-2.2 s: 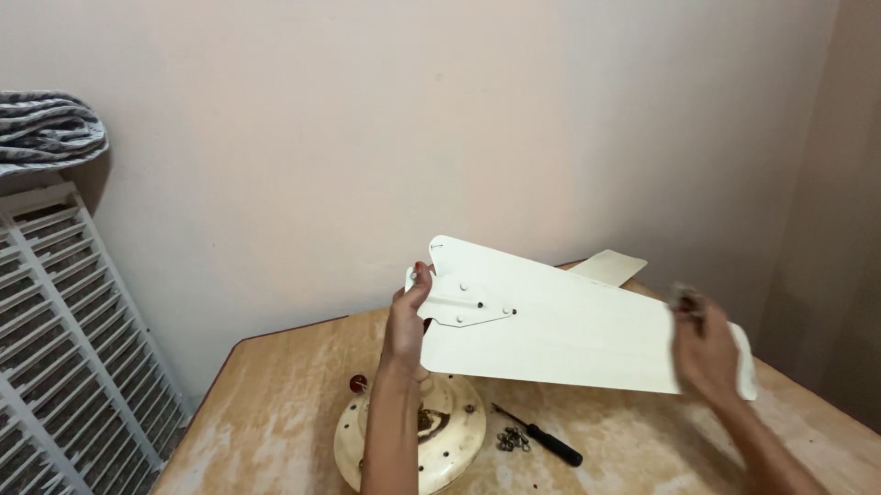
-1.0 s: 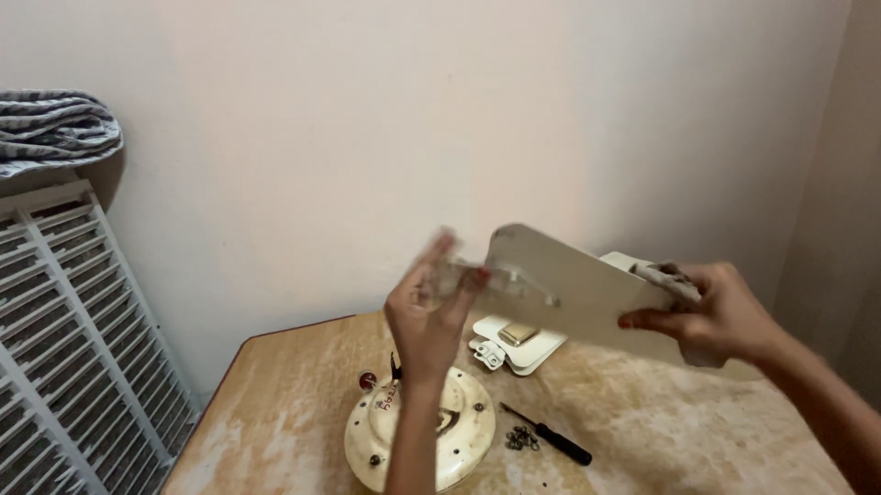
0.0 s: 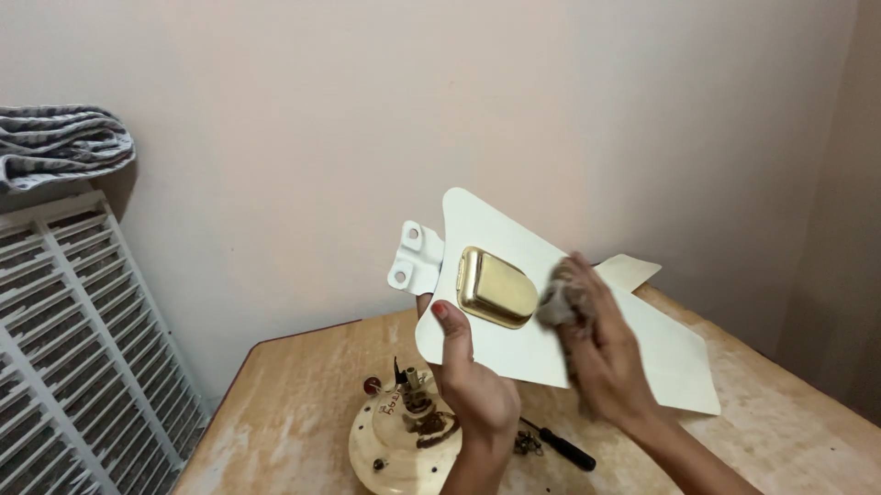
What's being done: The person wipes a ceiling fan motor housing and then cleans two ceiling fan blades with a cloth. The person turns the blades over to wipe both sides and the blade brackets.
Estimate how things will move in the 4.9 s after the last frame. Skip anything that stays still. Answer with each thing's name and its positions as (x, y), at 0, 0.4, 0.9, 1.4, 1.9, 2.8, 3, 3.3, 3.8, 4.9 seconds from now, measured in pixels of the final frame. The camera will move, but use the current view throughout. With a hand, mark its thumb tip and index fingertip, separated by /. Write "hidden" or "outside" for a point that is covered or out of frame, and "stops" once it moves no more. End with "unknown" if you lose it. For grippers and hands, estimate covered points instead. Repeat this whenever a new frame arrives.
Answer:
cream fan blade with gold ornament: (557, 309) (599, 310) (597, 303) (599, 335) (602, 315) (627, 378) (644, 388) (640, 346) (645, 339) (495, 241)
dirty grey-brown cloth: (562, 302) (547, 382) (552, 376) (603, 265) (686, 322) (710, 339) (710, 317) (726, 291) (702, 307) (561, 330)
left hand: (433, 303)/(440, 256) (457, 314)/(515, 281) (424, 308)/(463, 271) (444, 302)/(486, 266) (434, 285)/(474, 256) (635, 357)/(570, 355) (635, 355)/(576, 365) (614, 329)/(557, 365) (615, 335)/(570, 374) (425, 274)/(438, 329)
right hand: (568, 315)/(565, 270) (542, 381)/(539, 332) (554, 384)/(545, 344) (609, 254)/(601, 198) (670, 312)/(662, 284) (713, 343)/(703, 316) (698, 310)/(706, 281) (706, 299)/(737, 235) (638, 352)/(662, 296) (536, 335)/(534, 353)

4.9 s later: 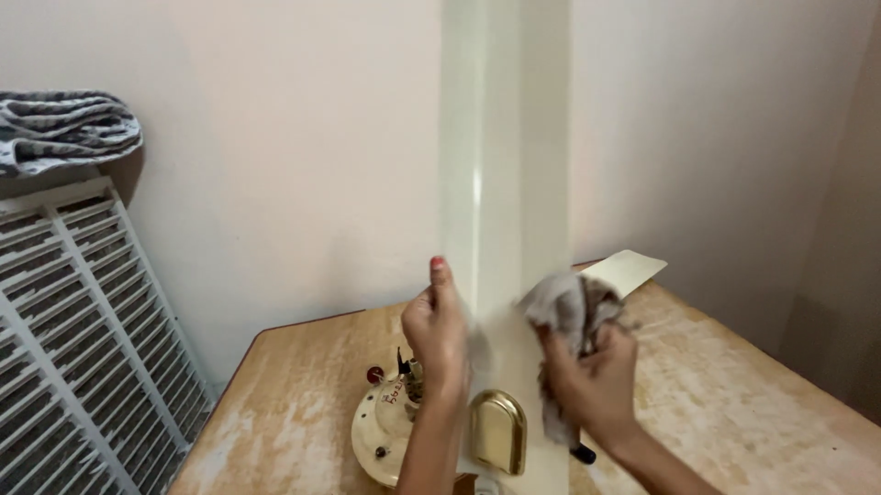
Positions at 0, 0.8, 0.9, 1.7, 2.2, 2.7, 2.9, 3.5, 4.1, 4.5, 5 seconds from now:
cream fan blade with gold ornament: (507, 234) (234, 302) (237, 325) (242, 468) (247, 455) (277, 413) stops
cream fan blade with gold ornament: (619, 274) (619, 274) (619, 274) (619, 274) (619, 274) (619, 274) (619, 274) (583, 294) (592, 290) (607, 279) (627, 263)
dirty grey-brown cloth: (571, 323) (404, 403) (382, 412) outside outside (536, 318) (583, 305) (606, 329) (607, 370) (618, 360) (643, 278)
left hand: (437, 265)/(449, 320) (206, 328)/(227, 324) (205, 343)/(211, 343) (225, 472)/(209, 476) (233, 462)/(219, 450) (412, 315)/(399, 290) (538, 317)/(517, 290) (539, 347)/(479, 326) (538, 341)/(483, 316) (527, 302)/(520, 300) (533, 259)/(528, 255)
right hand: (546, 327)/(543, 345) (402, 422)/(406, 418) (380, 435)/(392, 432) outside outside/(315, 482) (521, 301)/(533, 299) (573, 300)/(604, 281) (600, 331)/(632, 314) (611, 377)/(601, 354) (624, 355)/(620, 341) (656, 272)/(662, 247)

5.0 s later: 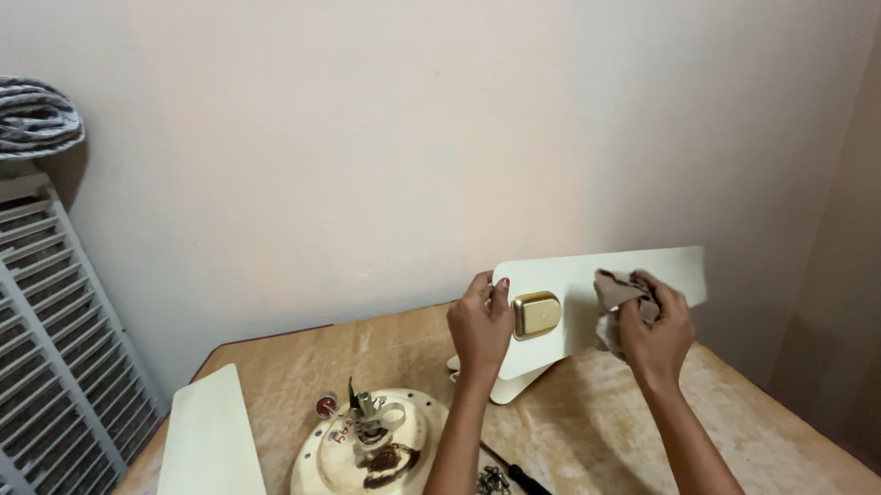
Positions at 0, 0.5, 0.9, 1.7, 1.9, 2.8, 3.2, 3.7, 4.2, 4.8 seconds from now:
cream fan blade with gold ornament: (595, 302) (633, 345) (621, 347) (653, 365) (626, 336) (621, 310) (661, 349) (634, 374) (639, 384) (620, 375)
dirty grey-brown cloth: (619, 302) (527, 321) (592, 295) (562, 402) (579, 405) (755, 333) (550, 313) (750, 360) (486, 331) (596, 364)
left hand: (502, 281)/(498, 276) (490, 280)/(488, 268) (488, 277)/(489, 269) (504, 286)/(505, 292) (492, 281)/(494, 282) (475, 268)/(471, 265) (491, 274)/(488, 277) (477, 279)/(480, 285) (469, 298)/(484, 304) (460, 286)/(469, 297)
right hand: (633, 297)/(639, 271) (544, 320)/(539, 295) (594, 293)/(586, 289) (563, 417)/(570, 406) (580, 419)/(585, 405) (778, 309)/(778, 309) (569, 324)/(558, 283) (747, 330)/(740, 339) (503, 347)/(494, 305) (619, 386)/(614, 346)

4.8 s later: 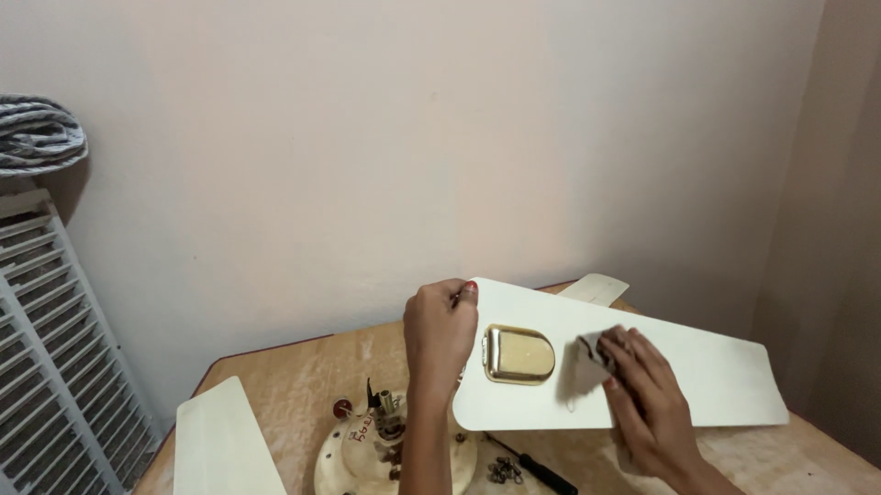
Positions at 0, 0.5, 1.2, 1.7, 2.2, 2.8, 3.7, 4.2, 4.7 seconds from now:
cream fan blade with gold ornament: (619, 367) (608, 363) (601, 367) (594, 364) (584, 297) (540, 321) (520, 303) (549, 308) (544, 295)
dirty grey-brown cloth: (595, 360) (543, 329) (537, 322) (665, 350) (678, 335) (583, 352) (540, 332) (409, 288) (584, 355)
left hand: (467, 289)/(475, 299) (447, 289)/(455, 305) (452, 291)/(455, 313) (447, 286)/(447, 293) (458, 275)/(424, 221) (378, 272)/(363, 236) (358, 271)/(365, 234) (350, 278)/(395, 235) (378, 272)/(418, 240)
right hand: (617, 380)/(610, 343) (558, 343)/(540, 284) (554, 303)/(539, 291) (669, 303)/(667, 314) (705, 292)/(694, 321) (594, 334)/(578, 319) (535, 343)/(549, 302) (420, 304)/(408, 255) (577, 364)/(591, 333)

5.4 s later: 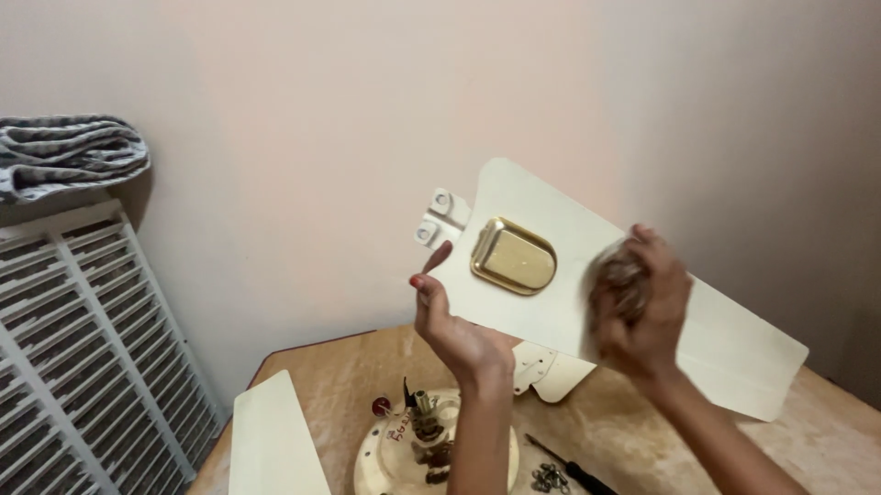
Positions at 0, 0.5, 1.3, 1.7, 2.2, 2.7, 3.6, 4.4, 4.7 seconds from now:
cream fan blade with gold ornament: (613, 296) (602, 291) (569, 280) (561, 292) (555, 289) (548, 287) (549, 285) (549, 299) (561, 291)
dirty grey-brown cloth: (617, 282) (694, 263) (553, 300) (647, 287) (551, 314) (633, 288) (598, 344) (632, 304) (658, 299)
left hand: (409, 276)/(446, 243) (491, 267)/(409, 256) (436, 277)/(469, 307) (442, 274)/(460, 286) (442, 269)/(484, 308) (430, 268)/(475, 279) (437, 257)/(470, 305) (470, 250)/(480, 249) (531, 270)/(445, 260)
right hand: (607, 280)/(630, 247) (683, 247)/(668, 274) (555, 303)/(571, 244) (649, 274)/(680, 230) (545, 358)/(524, 303) (634, 285)/(653, 258) (597, 368)/(581, 318) (612, 287)/(607, 308) (631, 272)/(641, 324)

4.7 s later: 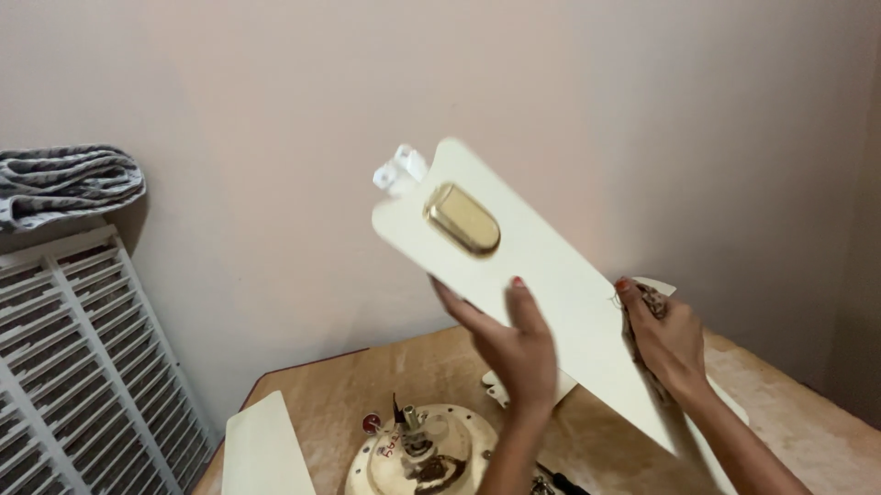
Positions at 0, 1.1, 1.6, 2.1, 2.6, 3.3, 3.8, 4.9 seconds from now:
cream fan blade with gold ornament: (551, 302) (484, 247) (344, 269) (418, 240) (377, 292) (352, 279) (450, 255) (373, 280)
dirty grey-brown cloth: (647, 308) (553, 315) (582, 311) (542, 331) (611, 356) (589, 327) (541, 348) (644, 341)
left hand: (519, 283)/(436, 275) (466, 289)/(407, 271) (328, 309)/(243, 315) (399, 291)/(327, 279) (326, 305)/(246, 306) (303, 313)/(233, 327) (439, 296)/(372, 284) (331, 312)/(247, 311)
right hand: (619, 283)/(631, 333) (555, 355)/(556, 297) (587, 332)/(603, 282) (539, 369)/(542, 310) (576, 394)/(594, 365) (589, 355)/(593, 308) (543, 399)/(519, 339) (654, 303)/(641, 319)

